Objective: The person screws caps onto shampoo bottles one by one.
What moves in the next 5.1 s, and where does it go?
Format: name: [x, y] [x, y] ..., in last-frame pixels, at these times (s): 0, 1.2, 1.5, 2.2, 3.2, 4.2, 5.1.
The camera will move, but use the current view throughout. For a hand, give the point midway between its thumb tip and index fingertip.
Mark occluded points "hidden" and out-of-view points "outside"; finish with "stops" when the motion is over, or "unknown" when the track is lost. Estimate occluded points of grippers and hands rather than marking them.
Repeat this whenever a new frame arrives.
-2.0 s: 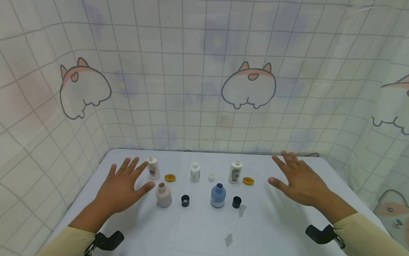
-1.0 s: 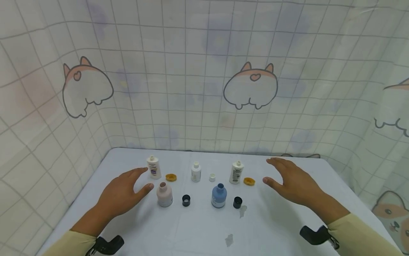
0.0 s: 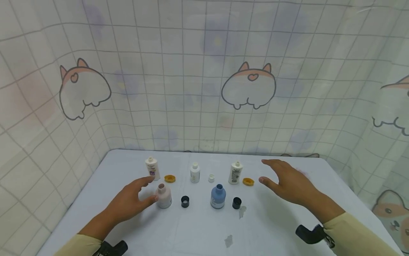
left hand: [158, 184] [163, 189] [164, 189] [166, 190] stops

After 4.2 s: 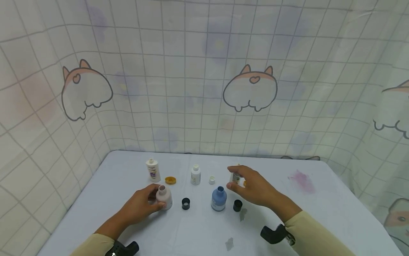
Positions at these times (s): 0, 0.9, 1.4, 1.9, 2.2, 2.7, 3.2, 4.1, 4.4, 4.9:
right hand: [226, 175] [217, 177] [211, 178] [207, 177] [206, 179] [203, 184] [199, 188] [191, 196] [190, 197] [188, 198]

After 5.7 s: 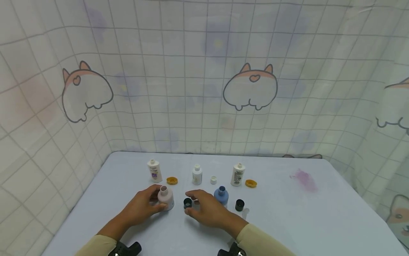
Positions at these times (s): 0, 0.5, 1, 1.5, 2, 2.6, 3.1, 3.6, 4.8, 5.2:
pink shampoo bottle: [166, 199] [166, 199] [166, 199] [166, 199] [166, 199] [167, 200] [171, 203] [176, 207] [184, 210] [184, 210]
black bottle cap: [188, 203] [188, 203] [187, 202] [188, 202] [189, 203] [191, 203] [194, 205] [198, 205] [196, 201] [195, 201]
left hand: [168, 194] [168, 194] [168, 194] [168, 194] [168, 194] [170, 196] [174, 199] [179, 201] [187, 204] [188, 204]
right hand: [185, 199] [184, 199] [185, 199] [185, 200] [186, 201] [188, 201] [192, 203] [196, 203] [193, 198] [192, 198]

